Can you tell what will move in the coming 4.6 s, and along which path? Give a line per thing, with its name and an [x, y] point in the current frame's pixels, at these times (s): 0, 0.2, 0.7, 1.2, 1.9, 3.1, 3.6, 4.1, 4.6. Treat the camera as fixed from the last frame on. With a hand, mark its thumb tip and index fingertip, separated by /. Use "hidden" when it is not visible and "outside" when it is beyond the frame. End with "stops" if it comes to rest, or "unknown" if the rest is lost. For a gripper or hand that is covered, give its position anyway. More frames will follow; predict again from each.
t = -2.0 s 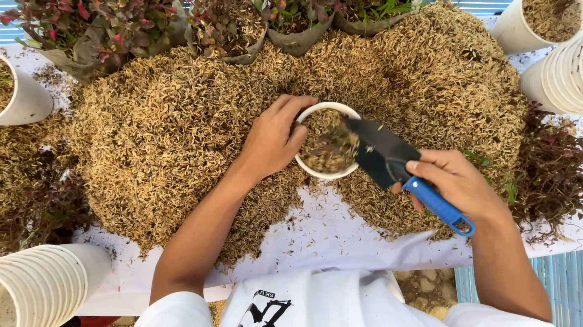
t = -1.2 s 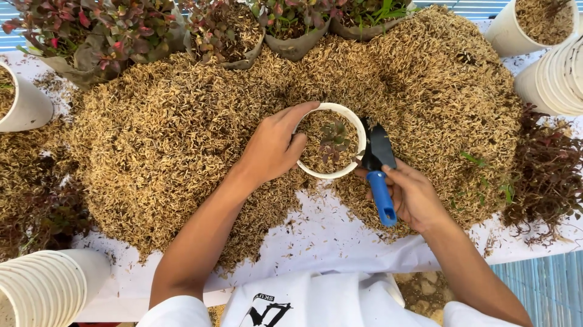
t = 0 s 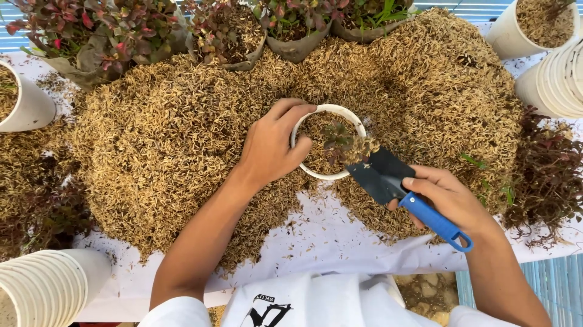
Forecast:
black trowel with blue handle: [399, 189] [399, 191] [399, 191] [418, 191] [438, 92] [431, 133] [409, 145] [409, 96] [415, 74]
left hand: [304, 132]/[316, 110] [325, 153]/[334, 122] [329, 145]/[334, 130] [323, 142]/[331, 128] [324, 141]/[328, 131] stops
right hand: [404, 184]/[385, 177] [404, 184]/[386, 178] [400, 182]/[383, 177] [424, 180]/[409, 186] [381, 119]/[381, 105] [365, 153]/[378, 128] [354, 158]/[362, 135] [398, 108]/[387, 106] [370, 111]/[371, 109]

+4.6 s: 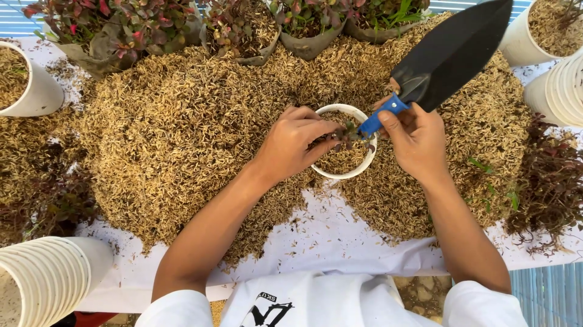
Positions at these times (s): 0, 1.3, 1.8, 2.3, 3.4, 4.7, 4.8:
black trowel with blue handle: [428, 74] [383, 75] [420, 102] [440, 136] [365, 208] [412, 65] [386, 68]
left hand: [337, 141]/[340, 131] [304, 121]/[316, 110] stops
right hand: [381, 110]/[382, 108] [345, 101]/[339, 85] [368, 118]/[371, 93] [388, 140]/[396, 113] [346, 187]/[333, 175] [361, 94]/[359, 78] [342, 101]/[338, 84]

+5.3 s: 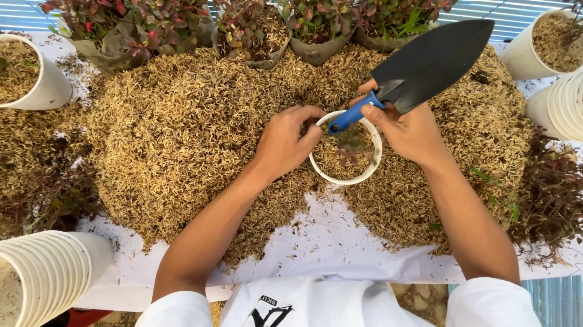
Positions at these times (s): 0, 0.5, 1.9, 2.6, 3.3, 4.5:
black trowel with blue handle: [410, 77] [453, 113] [386, 142] [411, 179] [413, 181] [427, 174]
left hand: [314, 126]/[324, 117] [316, 130]/[327, 118] [342, 152]/[353, 115] [339, 147]/[354, 120] [330, 152]/[353, 117] [318, 127]/[334, 115]
right hand: [364, 106]/[360, 89] [397, 121]/[401, 105] [393, 142]/[380, 144] [417, 176]/[406, 182] [422, 178]/[411, 186] [435, 173]/[426, 184]

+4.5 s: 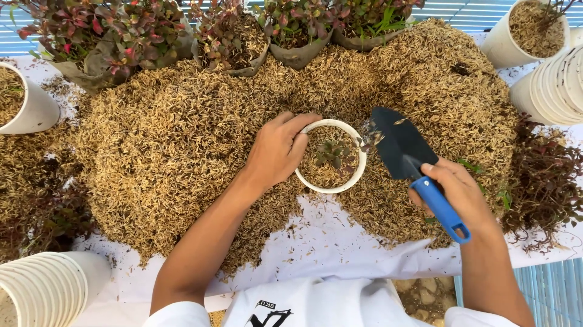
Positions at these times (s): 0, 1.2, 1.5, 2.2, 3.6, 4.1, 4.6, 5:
black trowel with blue handle: [414, 168] [372, 134] [379, 136] [403, 178] [410, 193] [423, 203] [409, 143] [390, 172]
left hand: [303, 130]/[318, 117] [303, 131]/[310, 125] [303, 138]/[309, 129] [305, 135]/[310, 126] [306, 137]/[311, 126] [316, 154]/[328, 135] [331, 166]/[331, 147] [331, 165]/[330, 145]
right hand: [422, 167]/[415, 178] [386, 141]/[376, 132] [389, 142]/[378, 134] [411, 180]/[405, 192] [414, 192]/[409, 204] [422, 199]/[419, 215] [410, 159]/[406, 156] [395, 180]/[389, 183]

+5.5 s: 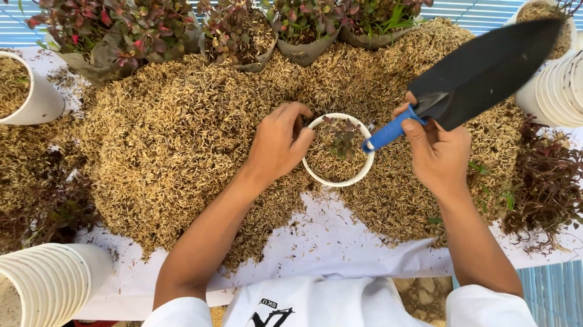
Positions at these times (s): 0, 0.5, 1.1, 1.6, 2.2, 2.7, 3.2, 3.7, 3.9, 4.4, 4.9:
black trowel with blue handle: [457, 89] [416, 99] [402, 93] [463, 130] [456, 187] [431, 184] [386, 192] [405, 193] [439, 184] [482, 151] [396, 169]
left hand: [306, 130]/[313, 118] [308, 136]/[322, 125] [306, 134]/[321, 123] [310, 138]/[323, 125] [310, 141]/[323, 124] [310, 140]/[323, 124] [308, 137]/[322, 121] [309, 141]/[322, 125] stops
right hand: [403, 118]/[404, 102] [368, 119]/[372, 97] [350, 119]/[353, 94] [402, 139]/[410, 117] [377, 172]/[384, 159] [390, 173]/[380, 156] [354, 180]/[354, 162] [369, 184]/[370, 164] [395, 174]/[397, 157] [425, 148]/[427, 130] [403, 164]/[385, 185]

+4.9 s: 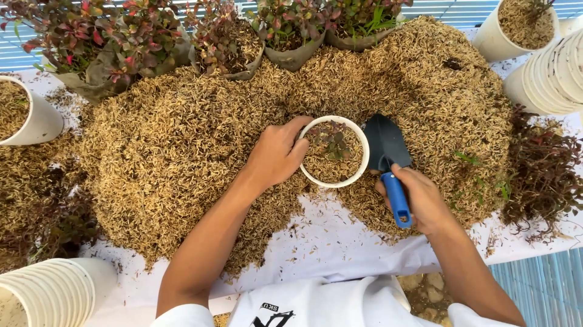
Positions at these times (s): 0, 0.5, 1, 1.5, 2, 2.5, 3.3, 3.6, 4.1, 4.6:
black trowel with blue handle: [388, 165] [372, 133] [377, 139] [401, 156] [394, 161] [399, 162] [395, 169] [391, 167] [391, 167] [387, 164]
left hand: [301, 144]/[315, 129] [301, 144]/[315, 127] [302, 142]/[316, 127] [296, 131]/[310, 111] [300, 135]/[310, 116] [305, 131]/[313, 112] [303, 138]/[304, 131] [303, 134]/[306, 118] [298, 136]/[303, 118] [294, 140]/[299, 130]
right hand: [394, 160]/[379, 182] [379, 135]/[367, 138] [387, 144]/[375, 145] [408, 156]/[410, 166] [402, 159]/[395, 169] [409, 163]/[409, 173] [403, 171]/[389, 178] [400, 169]/[391, 183] [399, 170]/[392, 184] [395, 164]/[380, 175]

